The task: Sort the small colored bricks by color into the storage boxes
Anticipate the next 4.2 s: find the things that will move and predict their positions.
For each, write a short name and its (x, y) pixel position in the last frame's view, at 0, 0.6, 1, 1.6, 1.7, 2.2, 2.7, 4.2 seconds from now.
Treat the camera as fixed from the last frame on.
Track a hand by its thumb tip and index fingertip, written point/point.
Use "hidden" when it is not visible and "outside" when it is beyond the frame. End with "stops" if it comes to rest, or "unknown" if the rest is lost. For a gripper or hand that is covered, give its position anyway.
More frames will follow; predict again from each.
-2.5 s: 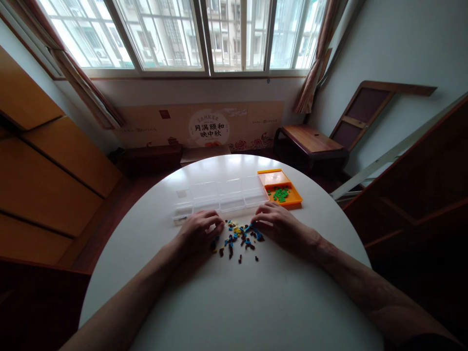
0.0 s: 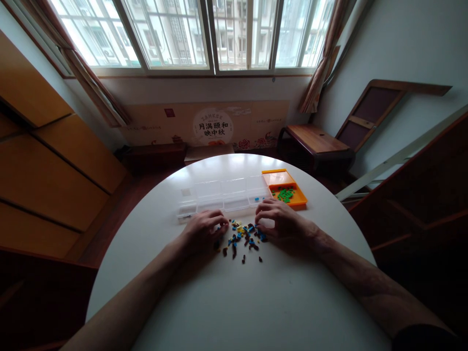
small blue brick: (257, 226) (263, 197) (265, 197) stops
small blue brick: (250, 226) (250, 226) (250, 226) (251, 226) (251, 226) (253, 218) (262, 199) (262, 197)
left hand: (226, 224)/(226, 229) (227, 225)/(227, 228) (227, 226)/(228, 229) (232, 230)/(233, 230) (232, 230)/(234, 229) (233, 230)/(234, 231) (231, 229)/(233, 230) (242, 230)/(242, 230)
right hand: (258, 227)/(257, 227) (265, 198)/(265, 199) (258, 219)/(256, 220) (255, 231)/(254, 232) (255, 231)/(253, 232) (255, 219)/(255, 221) (264, 200)/(263, 200) (249, 232)/(245, 232)

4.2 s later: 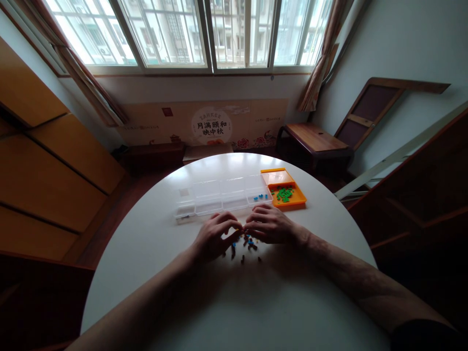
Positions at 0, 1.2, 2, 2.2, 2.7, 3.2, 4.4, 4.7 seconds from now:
small blue brick: hidden (255, 228) (254, 218) (253, 222) (260, 197) (260, 197) hidden hidden
small blue brick: (264, 239) (264, 239) (264, 239) (264, 239) (264, 239) (264, 239) (262, 230) (260, 223)
left hand: (241, 231)/(241, 230) (231, 227)/(232, 228) stops
right hand: (248, 233)/(244, 232) (259, 233)/(257, 234) (256, 219)/(255, 221) (256, 224)/(254, 225) (261, 200)/(260, 201) (267, 226)/(262, 226) (266, 233)/(262, 235) (263, 224)/(262, 229)

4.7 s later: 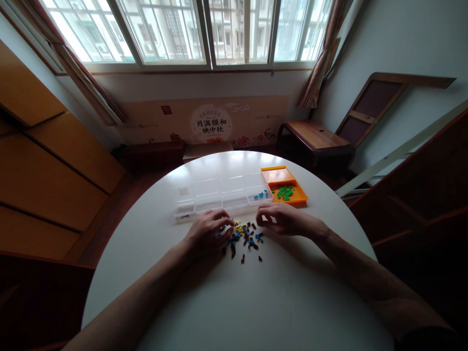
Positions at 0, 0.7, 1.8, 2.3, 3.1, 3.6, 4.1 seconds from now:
small blue brick: (260, 222) (256, 207) hidden hidden hidden hidden hidden
small blue brick: (258, 237) (258, 237) (259, 235) (259, 234) (257, 225) (255, 221) (272, 268)
right hand: (263, 222)/(262, 227) (259, 210)/(257, 212) (263, 237)/(264, 238) (262, 238)/(262, 236) (261, 225)/(258, 230) (257, 221)/(255, 225) (261, 227)/(257, 227)

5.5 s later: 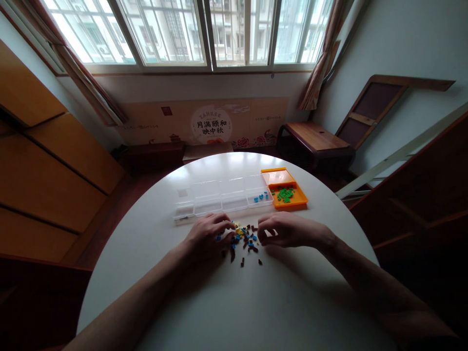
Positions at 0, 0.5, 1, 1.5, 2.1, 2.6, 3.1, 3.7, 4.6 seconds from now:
small blue brick: (260, 239) (266, 196) hidden hidden hidden hidden hidden hidden hidden
small blue brick: (254, 238) (254, 238) (254, 238) (255, 237) (254, 235) (265, 198) hidden hidden hidden
small blue brick: hidden hidden hidden (214, 241) (214, 241) (216, 241) (231, 237) (251, 217) hidden
left hand: (233, 233)/(234, 230) (232, 233)/(234, 230) (233, 234)/(233, 233) (222, 236)/(226, 234) (209, 243)/(211, 242) (214, 242)/(212, 242) (230, 238)/(229, 238) (227, 235)/(230, 234) (229, 227)/(229, 230)
right hand: (265, 241)/(265, 244) (268, 198)/(266, 196) (258, 241)/(256, 237) (259, 240)/(258, 240) (256, 236)/(256, 237) (267, 199)/(266, 200) (247, 232)/(245, 230) (252, 218)/(253, 219) (251, 223)/(249, 220)

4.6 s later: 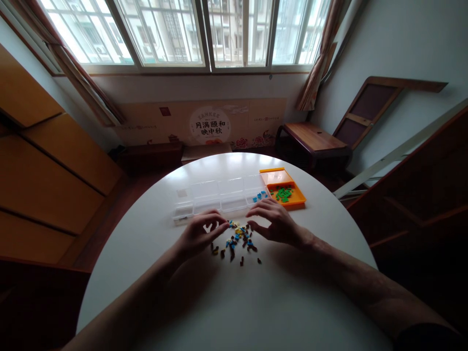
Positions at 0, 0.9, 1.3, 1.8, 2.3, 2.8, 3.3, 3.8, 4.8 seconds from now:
small blue brick: (229, 223) (262, 199) hidden hidden hidden hidden hidden hidden hidden
small blue brick: hidden (234, 244) (236, 246) (236, 231) (239, 233) (263, 196) hidden hidden hidden
small blue brick: hidden hidden hidden hidden hidden (212, 238) (213, 240) (219, 232) (239, 229)
left hand: (228, 226)/(229, 229) (229, 242)/(230, 240) (230, 250)/(239, 249) (233, 236)/(239, 234) (239, 237)/(240, 238) (215, 229)/(218, 230) (211, 243)/(214, 244) (218, 234)/(217, 235) (234, 232)/(232, 229)
right hand: (250, 222)/(248, 219) (262, 199)/(265, 201) (264, 200)/(265, 200) (252, 221)/(250, 220) (244, 238)/(240, 235) (263, 197)/(262, 197) (261, 201)/(260, 201) (260, 204)/(257, 204) (245, 228)/(244, 229)

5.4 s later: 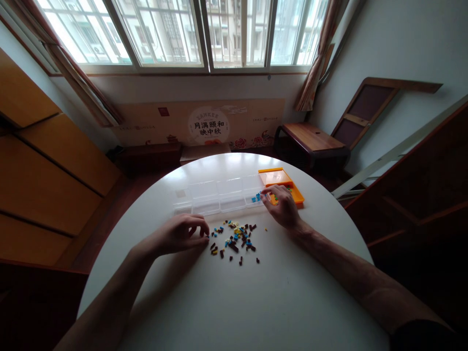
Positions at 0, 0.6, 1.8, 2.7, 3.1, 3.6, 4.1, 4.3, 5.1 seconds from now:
small blue brick: (208, 237) (231, 224) (261, 197) hidden hidden hidden hidden hidden hidden
small blue brick: hidden hidden (215, 233) (215, 230) (216, 231) (217, 231) (229, 228) (236, 228) (261, 196)
left hand: (207, 241)/(206, 239) (232, 226)/(231, 229) (210, 232)/(211, 229) (210, 232)/(214, 231) (212, 231)/(214, 231) (214, 231)/(216, 232) (229, 229)/(227, 229) (234, 230)/(231, 231) (212, 231)/(215, 230)
right hand: (263, 196)/(263, 196) (243, 233)/(241, 226) (262, 199)/(261, 195) (259, 204)/(257, 202) (258, 206)/(256, 203) (256, 207)/(254, 204) (245, 230)/(241, 226) (242, 235)/(239, 230) (262, 198)/(262, 199)

